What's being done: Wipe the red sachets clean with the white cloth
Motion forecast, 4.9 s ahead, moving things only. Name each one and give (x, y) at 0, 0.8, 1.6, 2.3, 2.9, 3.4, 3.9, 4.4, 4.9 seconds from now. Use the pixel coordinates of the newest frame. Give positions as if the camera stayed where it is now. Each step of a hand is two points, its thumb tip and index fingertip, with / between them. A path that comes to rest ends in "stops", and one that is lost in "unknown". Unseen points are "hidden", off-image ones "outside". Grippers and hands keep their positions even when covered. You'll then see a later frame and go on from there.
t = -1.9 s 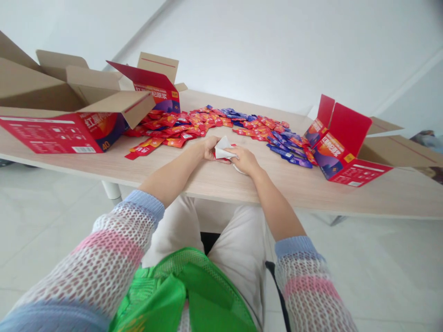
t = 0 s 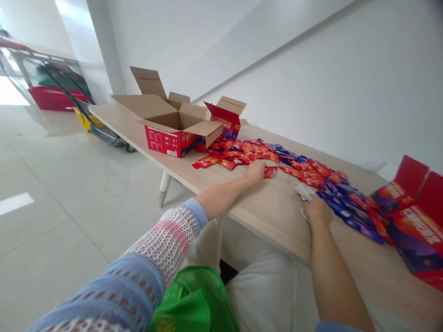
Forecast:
white cloth: (303, 193) (303, 191) (305, 191) (303, 190) (302, 190) (290, 181) (280, 184) (294, 185) (314, 188)
red sachet: hidden hidden hidden (254, 162) (272, 180) (281, 189) (276, 193) (281, 187) (265, 183)
red sachet: hidden hidden hidden hidden (286, 188) (290, 207) stops
left hand: (265, 169)/(268, 170) (228, 151)/(233, 151) (246, 165)/(246, 161) (254, 167)/(250, 161) (259, 178)/(263, 178) (270, 190)/(276, 192) (270, 190)/(274, 191) (271, 189)/(275, 193) (265, 170)/(263, 171)
right hand: (307, 199)/(308, 196) (308, 199)/(308, 195) (307, 198)/(308, 195) (305, 197)/(307, 195) (303, 194)/(305, 192) (293, 187)/(292, 180) (278, 192)/(279, 191) (293, 190)/(296, 191) (318, 185)/(317, 182)

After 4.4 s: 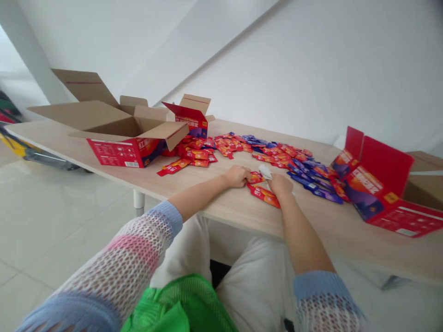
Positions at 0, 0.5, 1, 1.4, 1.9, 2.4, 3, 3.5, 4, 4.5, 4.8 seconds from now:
white cloth: (266, 172) (282, 172) (266, 207) (270, 179) (241, 173) (248, 172) (259, 173) (286, 165) (248, 169) (271, 166) (244, 169)
red sachet: (254, 177) (239, 176) (243, 178) (247, 176) hidden hidden hidden (268, 173) (246, 182) (252, 177) (242, 181)
left hand: (245, 181)/(249, 184) (237, 164)/(236, 165) (240, 174)/(242, 174) (244, 173)/(246, 169) unknown
right hand: (266, 177)/(269, 178) (285, 168)/(284, 165) (271, 210)/(265, 211) (277, 176)/(272, 173) (247, 180)/(241, 172) (251, 174)/(248, 173) (269, 174)/(265, 169) (292, 174)/(296, 165) (249, 177)/(248, 168) (275, 174)/(273, 165) (256, 178)/(245, 167)

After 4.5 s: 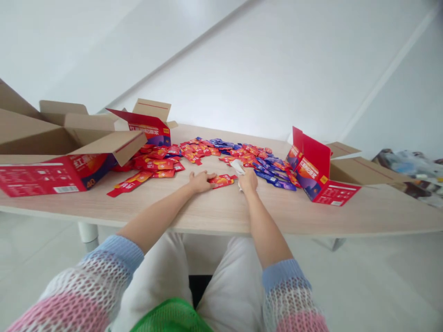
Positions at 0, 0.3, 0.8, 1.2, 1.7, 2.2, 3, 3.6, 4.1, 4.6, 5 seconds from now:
white cloth: (238, 168) (213, 175) (218, 176) (231, 171) (217, 177) (238, 178) (221, 177) (215, 177) (226, 177) (212, 179) (211, 178)
red sachet: (222, 181) (213, 186) (212, 183) (219, 183) (211, 182) (220, 181) (214, 181) (212, 184) (215, 182) stops
left hand: (218, 185)/(218, 176) (208, 188)/(212, 178) (210, 187)/(215, 179) (211, 181)/(215, 176) (214, 189)/(216, 181) (213, 188)/(212, 176) (211, 188)/(211, 177) (211, 189)/(209, 178) stops
right hand: (242, 175)/(240, 167) (225, 182)/(214, 172) (226, 180)/(219, 177) (240, 177)/(236, 169) (225, 183)/(218, 177) (240, 179)/(240, 177) (228, 183)/(223, 177) (224, 183)/(218, 175) (233, 182)/(228, 177) (222, 183)/(214, 175) (216, 185)/(211, 179)

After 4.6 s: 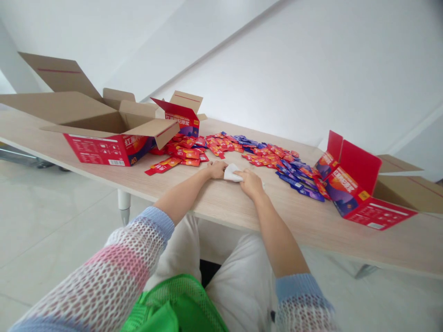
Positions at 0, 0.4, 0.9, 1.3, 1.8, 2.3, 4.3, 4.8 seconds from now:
white cloth: (233, 172) (233, 171) (261, 174) (235, 171) (244, 171) (256, 173) (244, 174) (249, 170)
red sachet: (236, 175) (237, 175) (238, 174) (236, 174) (233, 173) (233, 167) (231, 177) (233, 178)
left hand: (228, 179)/(229, 172) (230, 180)/(230, 174) (231, 180)/(230, 170) (231, 178)/(228, 174) (231, 179)/(231, 171) (226, 164)/(222, 169) (224, 172)/(230, 173) (229, 176)/(232, 176)
right hand: (242, 179)/(236, 169) (236, 179)/(232, 172) (261, 178)/(262, 175) (241, 176)/(237, 168) (245, 177)/(245, 172) (257, 177)/(258, 175) (247, 179)/(246, 174) (253, 175)/(251, 168)

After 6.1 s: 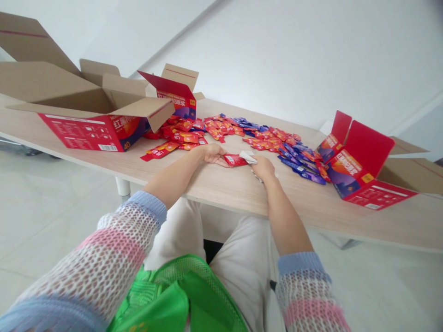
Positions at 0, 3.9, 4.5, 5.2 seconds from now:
white cloth: (248, 158) (243, 159) (237, 165) (251, 160)
red sachet: (235, 160) hidden (225, 162) (237, 166)
right hand: (251, 164)/(248, 158) (247, 168)/(241, 160) (241, 176)/(233, 173) (254, 172)/(248, 166)

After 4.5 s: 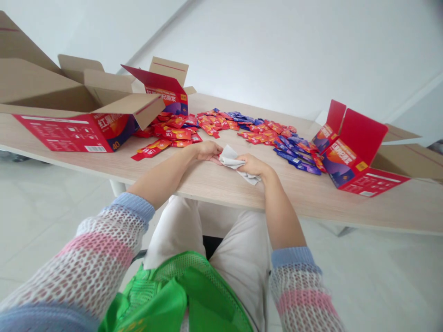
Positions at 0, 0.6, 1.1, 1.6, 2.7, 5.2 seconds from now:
white cloth: (232, 160) (246, 154) (231, 156) (242, 158) (243, 158) (241, 154)
red sachet: (220, 158) (232, 161) (226, 162) (226, 160) (227, 153) hidden
right hand: (236, 171)/(229, 168) (249, 166)/(244, 160) (237, 169)/(226, 164) (244, 171)/(238, 167) (247, 168)/(241, 162) (244, 160)/(242, 152)

